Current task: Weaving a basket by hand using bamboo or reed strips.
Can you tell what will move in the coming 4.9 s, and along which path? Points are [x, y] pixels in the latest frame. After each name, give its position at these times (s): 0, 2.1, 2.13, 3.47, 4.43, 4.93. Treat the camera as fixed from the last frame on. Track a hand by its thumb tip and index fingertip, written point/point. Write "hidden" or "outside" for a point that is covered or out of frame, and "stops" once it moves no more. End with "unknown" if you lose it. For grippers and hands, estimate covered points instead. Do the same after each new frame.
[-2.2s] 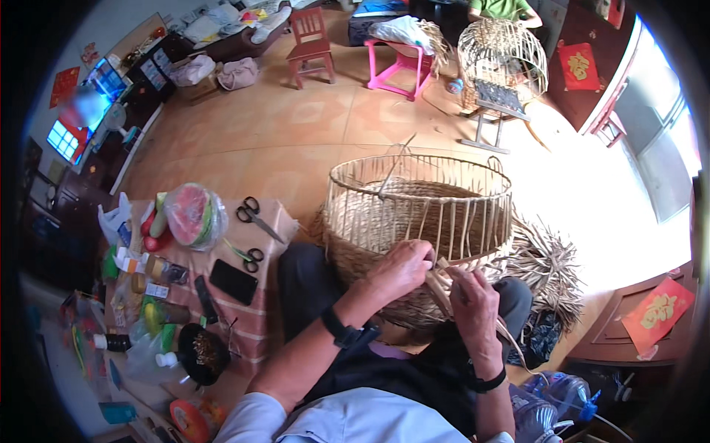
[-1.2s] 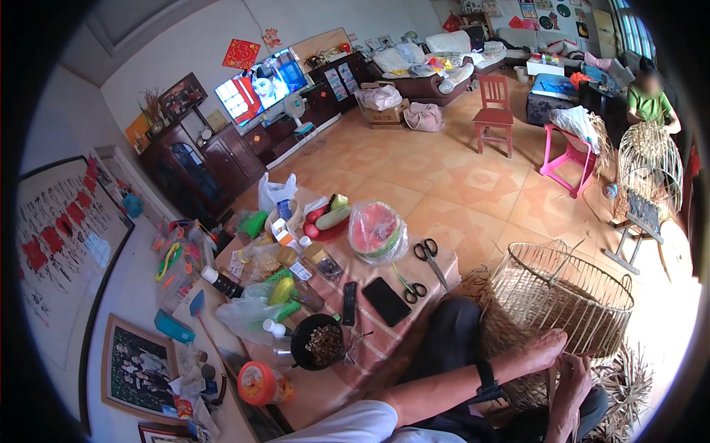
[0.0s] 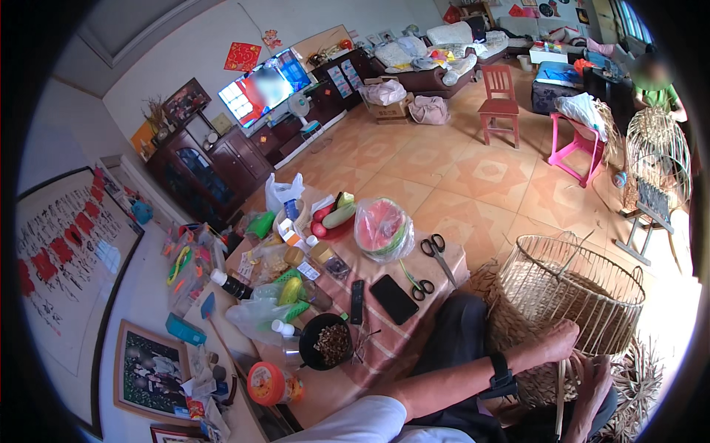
long dried reed strip: [561, 388] [582, 380] [584, 379] [610, 318] [583, 312] [570, 280]
left hand: [566, 343]/[566, 342] [557, 351]/[573, 346] [558, 354]/[571, 347] [566, 356]/[577, 334] [578, 356]/[578, 347] [578, 351]/[577, 344]
right hand: [592, 361]/[595, 364] [596, 396]/[586, 406] [600, 393]/[589, 402] [593, 328]/[595, 322] [599, 363]/[600, 363] [595, 350]/[597, 350]

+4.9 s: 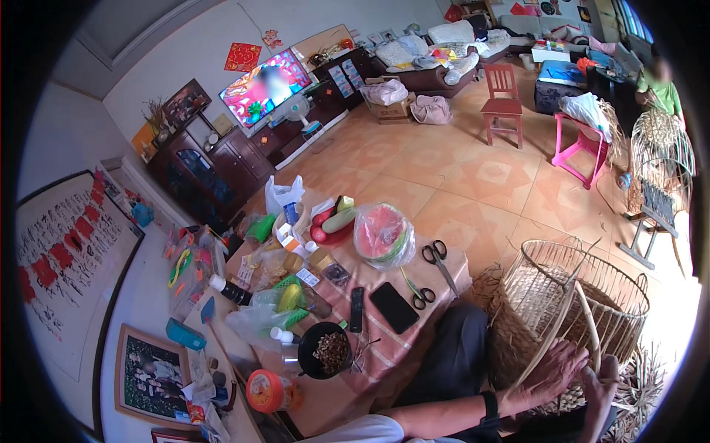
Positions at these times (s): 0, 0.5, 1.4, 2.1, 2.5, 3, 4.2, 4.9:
round woven reed basket: [566, 317] [569, 315] [563, 325] [577, 330] [571, 330] [569, 328] [569, 319] [570, 318]
long dried reed strip: [575, 288] [572, 303] [566, 324] [578, 327] [574, 331] [595, 392] [601, 383] [605, 399]
left hand: [580, 362]/[579, 355] [580, 361]/[581, 353] [563, 365]/[568, 360] [554, 352]/[571, 345] [568, 359]/[586, 353] [570, 358]/[586, 349] [583, 363]/[583, 361] [583, 364]/[582, 361]
right hand: [597, 360]/[599, 360] [596, 377]/[594, 374] [584, 379]/[579, 379] [613, 379]/[608, 379] [603, 388]/[600, 390] [622, 429]/[618, 425] [619, 405]/[621, 395] [573, 392]/[589, 374]

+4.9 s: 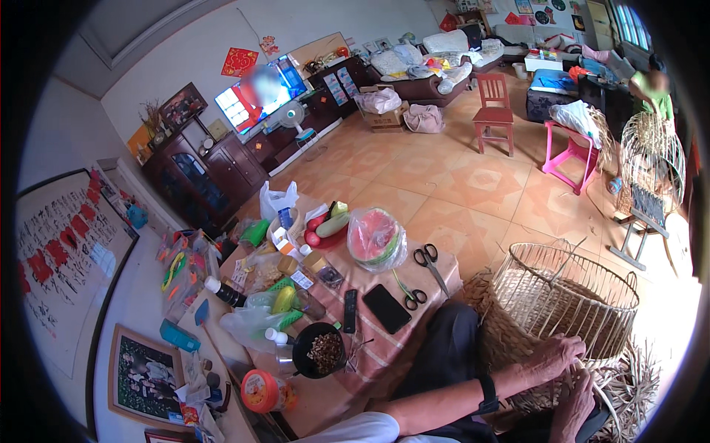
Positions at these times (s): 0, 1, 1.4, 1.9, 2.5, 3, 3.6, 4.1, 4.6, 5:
round woven reed basket: [559, 316] [562, 331] [562, 324] [555, 316] [555, 316] [557, 315] stops
long dried reed strip: [599, 393] [619, 381] [604, 378] [595, 354] [599, 333] [604, 352] [592, 362] [568, 373] [564, 382] [562, 382]

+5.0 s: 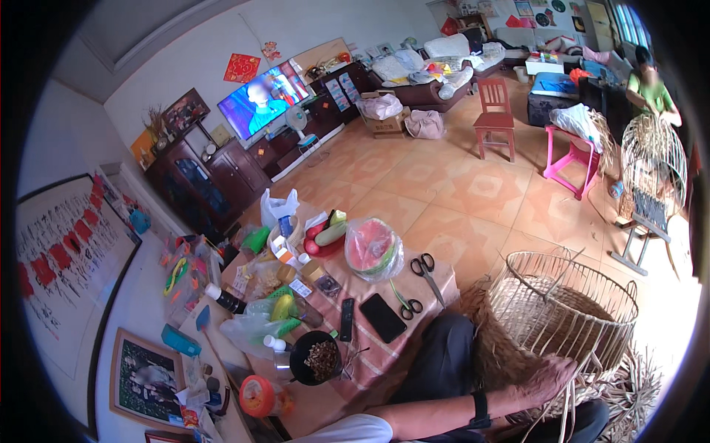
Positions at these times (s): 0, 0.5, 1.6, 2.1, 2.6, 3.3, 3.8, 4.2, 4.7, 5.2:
round woven reed basket: [557, 326] [554, 320] [556, 340] [549, 339] [550, 340] [552, 342] [555, 341] [552, 340] [553, 339] [546, 344]
long dried reed strip: [557, 393] [543, 405] [533, 415] [537, 406] [530, 385] [546, 406] [557, 415] [556, 409] [557, 415] [548, 409]
left hand: [566, 378]/[570, 364] [550, 393]/[560, 374] [557, 387]/[556, 381] [560, 378]/[556, 377] [564, 370]/[546, 376] [570, 363]/[554, 362] [562, 366]/[564, 360] [564, 365]/[565, 362] [563, 368]/[566, 363] [550, 357]/[563, 358]
right hand: [590, 413]/[594, 404] [578, 433]/[581, 427] outside [592, 400]/[593, 397] [578, 354]/[581, 360] [592, 375]/[594, 376] [606, 388]/[608, 391] [594, 372]/[601, 369] [619, 384]/[615, 386] [566, 388]/[577, 375]

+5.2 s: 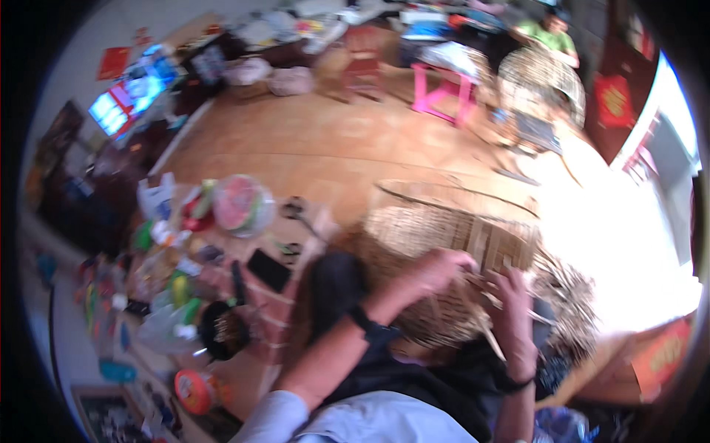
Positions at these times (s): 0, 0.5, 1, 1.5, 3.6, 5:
long dried reed strip: [479, 321] [486, 323] [479, 314] [494, 305] [426, 225] [462, 236]
left hand: [461, 269]/[476, 268] [468, 281]/[479, 271] [470, 277]/[474, 273] [473, 301]/[483, 279] [479, 287]/[478, 280] [486, 275]/[481, 270]
right hand: [491, 297]/[497, 282] [498, 286]/[499, 281] [493, 302]/[502, 296] [510, 324]/[512, 322] [497, 251]/[496, 246] [525, 291]/[534, 283]

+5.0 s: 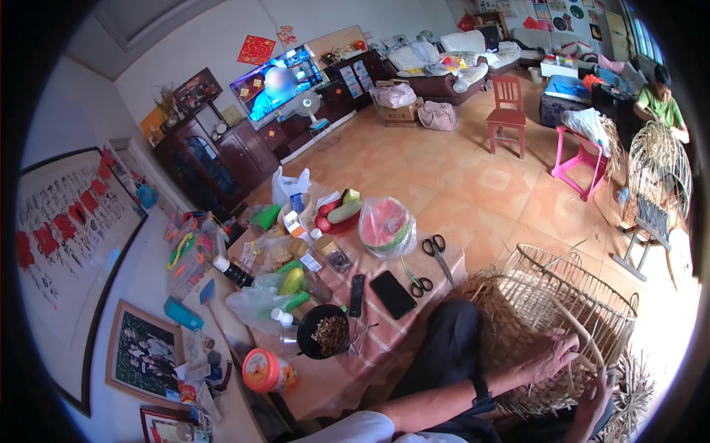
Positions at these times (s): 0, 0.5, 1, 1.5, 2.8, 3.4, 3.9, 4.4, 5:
long dried reed strip: [564, 310] [570, 322] [576, 338] [584, 397] [576, 428] [580, 411] [577, 406] [557, 415] [551, 415]
long dried reed strip: hidden hidden hidden [579, 399] [586, 420] [630, 366] [640, 338] [626, 347] [635, 337]
left hand: [573, 353]/[570, 346] [570, 362]/[570, 356] [574, 357]/[564, 356] [553, 334]/[569, 329] [557, 364]/[568, 360] [574, 355]/[578, 351] [575, 349]/[575, 346] [560, 359]/[565, 354] [563, 363]/[568, 357]
right hand: [596, 376]/[607, 370] [574, 370]/[583, 365] [569, 396]/[566, 388] unknown

